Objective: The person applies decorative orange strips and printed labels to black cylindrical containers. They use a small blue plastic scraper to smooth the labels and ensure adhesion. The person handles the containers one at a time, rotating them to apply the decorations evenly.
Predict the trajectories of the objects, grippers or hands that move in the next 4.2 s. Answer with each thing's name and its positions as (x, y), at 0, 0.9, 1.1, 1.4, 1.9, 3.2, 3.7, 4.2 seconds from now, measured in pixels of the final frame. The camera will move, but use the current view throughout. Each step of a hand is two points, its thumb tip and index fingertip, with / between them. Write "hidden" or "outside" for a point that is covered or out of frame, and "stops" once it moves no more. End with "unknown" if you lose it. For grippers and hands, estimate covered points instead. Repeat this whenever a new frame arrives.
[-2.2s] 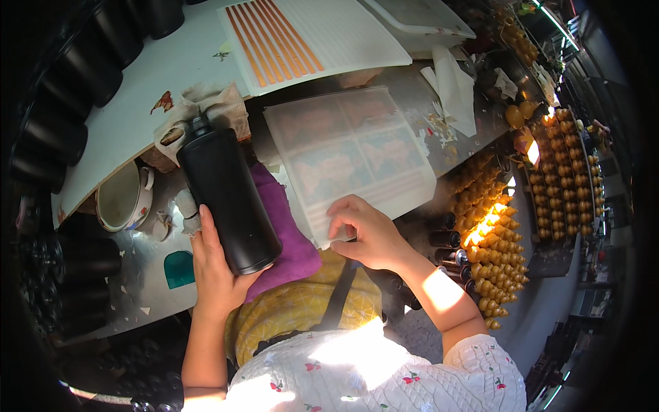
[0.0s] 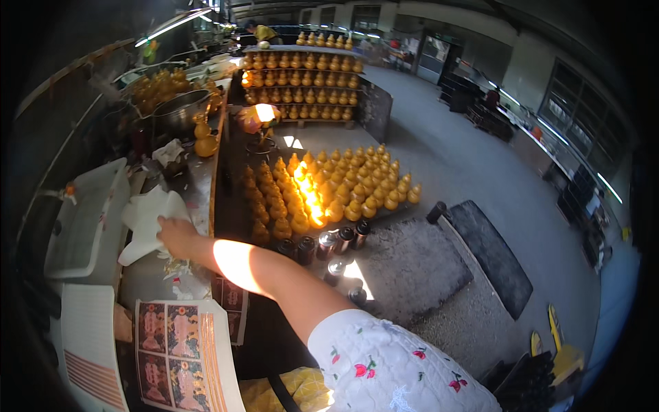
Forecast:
translucent white cover sheet: (152, 219) (153, 239) stops
right hand: (164, 250)/(159, 238) outside outside outside outside (221, 381)/(197, 376) (217, 305)/(210, 294) (193, 297)/(196, 278)

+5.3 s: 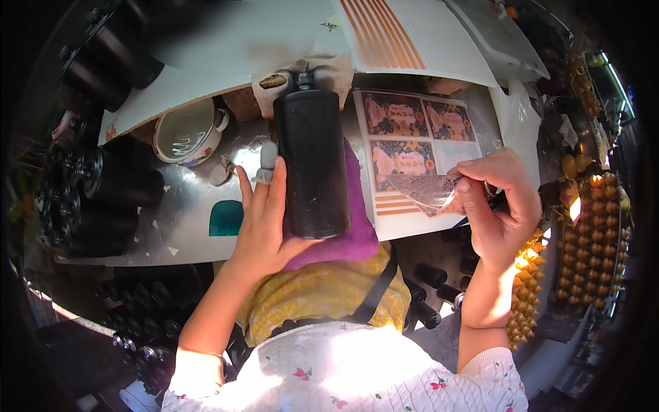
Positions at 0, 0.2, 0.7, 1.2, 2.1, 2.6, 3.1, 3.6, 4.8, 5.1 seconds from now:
printed black and orange label: (430, 192) (374, 215) (322, 171) (326, 179) (314, 200) (313, 173) stops
blue plastic scraper: hidden (452, 198) (365, 155) (368, 173) (371, 206) (362, 172) (376, 189) (374, 215) stops
left hand: (323, 241)/(271, 162) (325, 239)/(274, 157) (313, 214)/(273, 147) (299, 167)/(281, 135) (263, 161)/(262, 161) (268, 126)/(268, 132) (253, 137)/(264, 140) (303, 198)/(266, 149) (299, 228)/(271, 162) (299, 210)/(270, 142)
right hand: (458, 177)/(462, 169) (410, 163)/(401, 150) (323, 115)/(319, 109) (337, 107)/(339, 106) (348, 153)/(352, 151) (344, 113)/(342, 123) (358, 127)/(349, 130) (343, 178)/(350, 174) (338, 206)/(350, 199) (347, 164)/(349, 162)

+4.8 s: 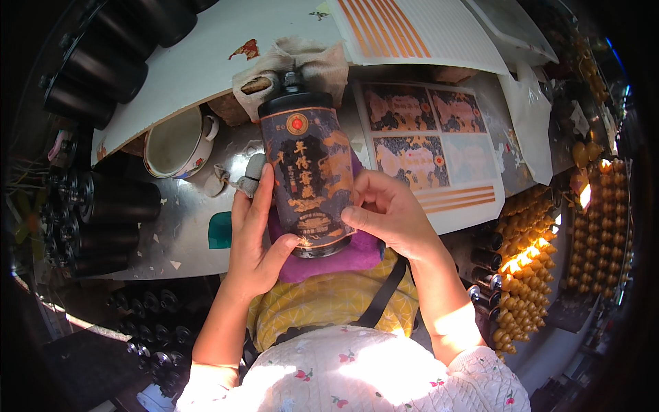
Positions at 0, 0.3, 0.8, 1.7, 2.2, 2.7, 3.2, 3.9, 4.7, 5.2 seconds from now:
printed black and orange label: (309, 177) (308, 178) (308, 177) (307, 177) (308, 177) (310, 176) (310, 176) (304, 175) (295, 179) (303, 176)
blue plastic scraper: (379, 223) (379, 223) hidden hidden hidden (398, 167) (313, 82) (335, 264) (333, 135) (356, 148)
green plastic scraper: (220, 231) (220, 231) (220, 231) (220, 231) (220, 231) (239, 231) (234, 238) (226, 238) stops
left hand: (300, 239)/(266, 170) (298, 222)/(263, 149) (302, 214)/(256, 135) (293, 241)/(264, 160) (301, 251)/(261, 158) (241, 253)/(236, 210) (240, 252)/(233, 217) (329, 247)/(251, 166) (320, 246)/(251, 171) (310, 237)/(251, 165)
right hand: (341, 216)/(354, 207) (347, 171)/(350, 167) (338, 133)/(346, 117) (341, 229)/(343, 142) (340, 234)/(341, 142) (413, 158)/(412, 134) (311, 127)/(301, 97) (331, 260)/(336, 249) (329, 138)/(360, 137) (352, 144)/(369, 142)

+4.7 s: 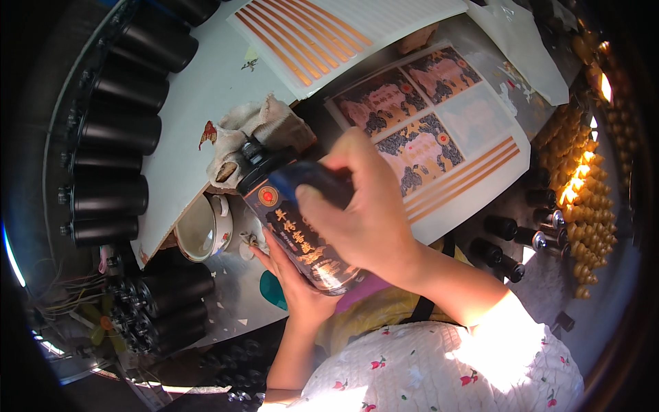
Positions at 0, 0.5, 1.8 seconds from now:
blue plastic scraper: (309, 183) (345, 174) (368, 233)
left hand: (356, 269)/(268, 229) (345, 263)/(265, 226) (281, 281)/(245, 262)
right hand: (308, 186)/(334, 173) (340, 173)/(356, 162) (367, 242)/(372, 225)

